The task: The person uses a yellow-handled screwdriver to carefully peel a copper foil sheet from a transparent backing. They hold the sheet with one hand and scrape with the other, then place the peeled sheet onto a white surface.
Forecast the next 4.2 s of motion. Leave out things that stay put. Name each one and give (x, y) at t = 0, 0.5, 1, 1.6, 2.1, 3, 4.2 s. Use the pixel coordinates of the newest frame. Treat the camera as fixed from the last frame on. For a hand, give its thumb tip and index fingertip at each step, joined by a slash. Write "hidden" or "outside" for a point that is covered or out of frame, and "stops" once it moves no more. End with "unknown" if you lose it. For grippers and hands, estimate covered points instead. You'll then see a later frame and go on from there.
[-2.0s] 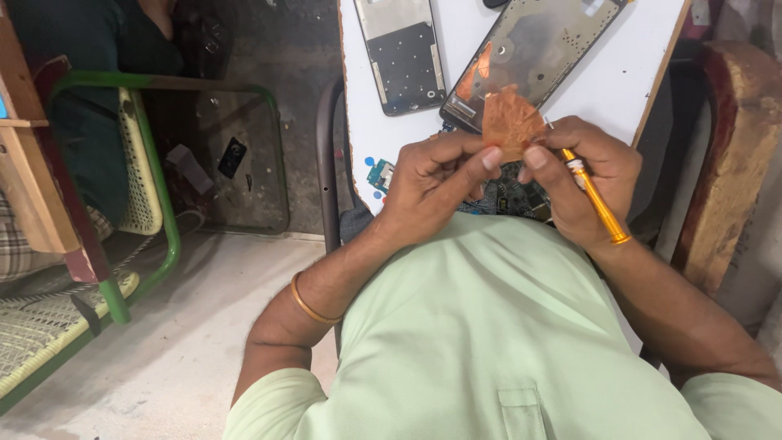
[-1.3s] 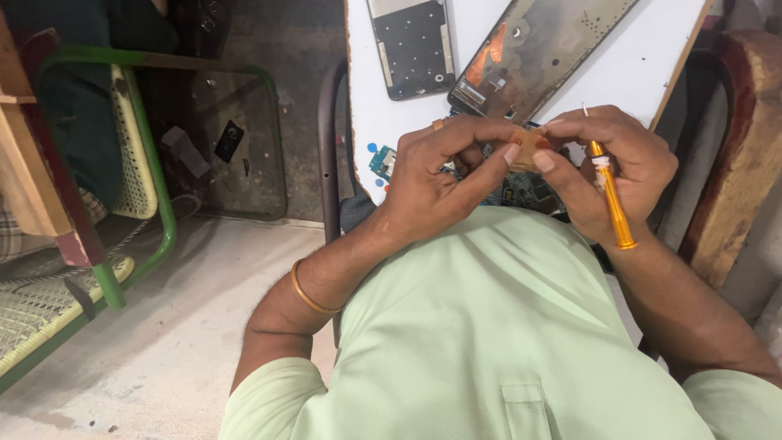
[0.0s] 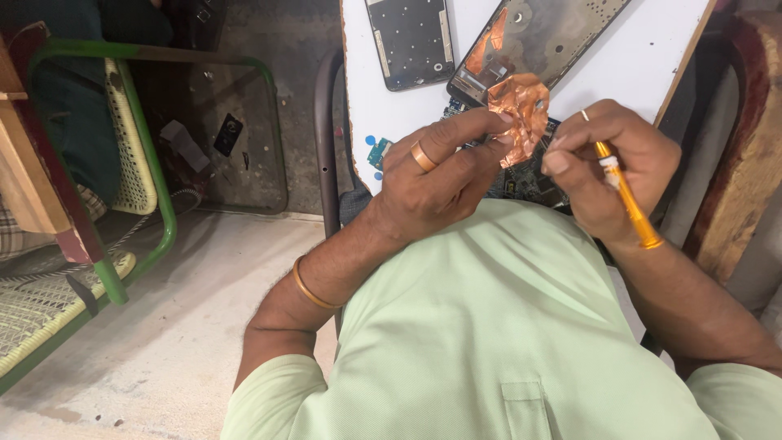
copper foil sheet: (519, 116) (548, 115) (532, 124) (522, 133) (521, 125) (523, 149) (537, 153)
yellow-handled screwdriver: (626, 189) (628, 169) (612, 178) (624, 169) (623, 169) (629, 163) (652, 158)
left hand: (501, 148)/(500, 152) (515, 169)/(502, 92) (509, 156)/(499, 95) (506, 145)/(515, 115) (492, 132)/(493, 137) (498, 147)/(517, 125) (497, 154)/(517, 144)
right hand: (551, 156)/(554, 141) (558, 142)/(558, 141) (539, 144)/(538, 142) (545, 142)/(548, 158) (544, 139)/(538, 150) (548, 143)/(537, 128) (571, 177)/(559, 123)

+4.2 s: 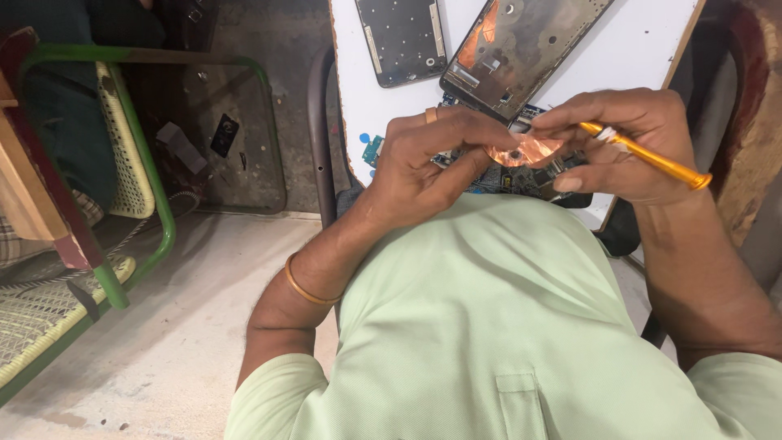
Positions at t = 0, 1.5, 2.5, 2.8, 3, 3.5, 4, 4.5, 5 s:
copper foil sheet: (525, 150) (531, 133) (533, 152) (537, 151) (552, 140) (524, 123) (516, 131) (520, 122) (514, 128)
yellow-handled screwdriver: (640, 152) (638, 140) (636, 153) (643, 153) (666, 154) (628, 170) (609, 173) (616, 170) (571, 196)
left hand: (485, 152)/(504, 142) (512, 126)/(517, 137) (533, 140)/(527, 158) (535, 140)/(523, 168) (525, 140)/(515, 171) (513, 127)/(524, 122) (500, 106)/(487, 141) (507, 137)/(520, 127) (501, 129)/(516, 121)
right hand: (560, 173)/(546, 119) (557, 104)/(552, 123) (549, 108)/(547, 134) (555, 103)/(558, 148) (589, 96)/(575, 137) (556, 125)/(551, 138) (528, 140)/(510, 156) (545, 131)/(523, 154) (529, 129)/(534, 130)

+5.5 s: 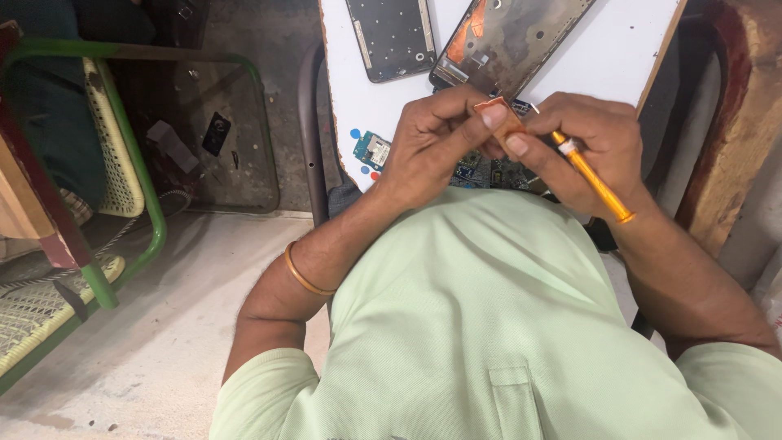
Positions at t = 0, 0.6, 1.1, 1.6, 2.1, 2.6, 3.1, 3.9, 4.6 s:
copper foil sheet: (503, 123) (504, 115) (511, 127) (519, 133) (516, 129) (512, 142) (531, 163) (499, 126) (602, 44)
yellow-handled screwdriver: (589, 172) (619, 151) (610, 160) (614, 159) (608, 156) (594, 179) (626, 153) (589, 165) (645, 112)
left hand: (490, 114)/(508, 124) (487, 111)/(498, 101) (496, 123)/(512, 102) (507, 135)/(514, 117) (496, 118)/(508, 72) (499, 122)/(502, 78) (522, 149)/(540, 114) (484, 103)/(464, 74) (510, 90)/(512, 64)
right hand: (511, 139)/(522, 136) (532, 129)/(536, 122) (532, 123)/(535, 125) (534, 122)/(537, 123) (532, 126)/(526, 107) (527, 134)/(527, 124) (538, 150)/(533, 144) (509, 143)/(514, 144) (604, 90)/(650, 54)

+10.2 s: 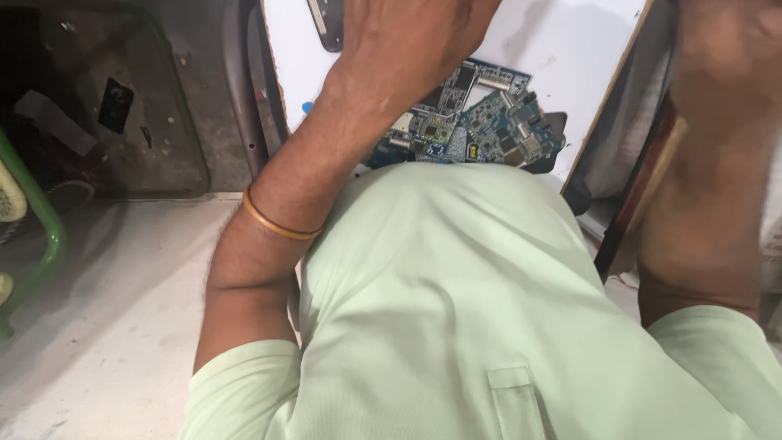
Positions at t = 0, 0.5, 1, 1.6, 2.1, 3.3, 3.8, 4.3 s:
yellow-handled screwdriver: hidden hidden (651, 6) outside outside (698, 0) hidden hidden
right hand: (665, 0)/outside (704, 2)/outside (689, 8)/outside outside/(656, 22) (628, 15)/(657, 14) (643, 11)/(659, 14) outside/(665, 7) outside

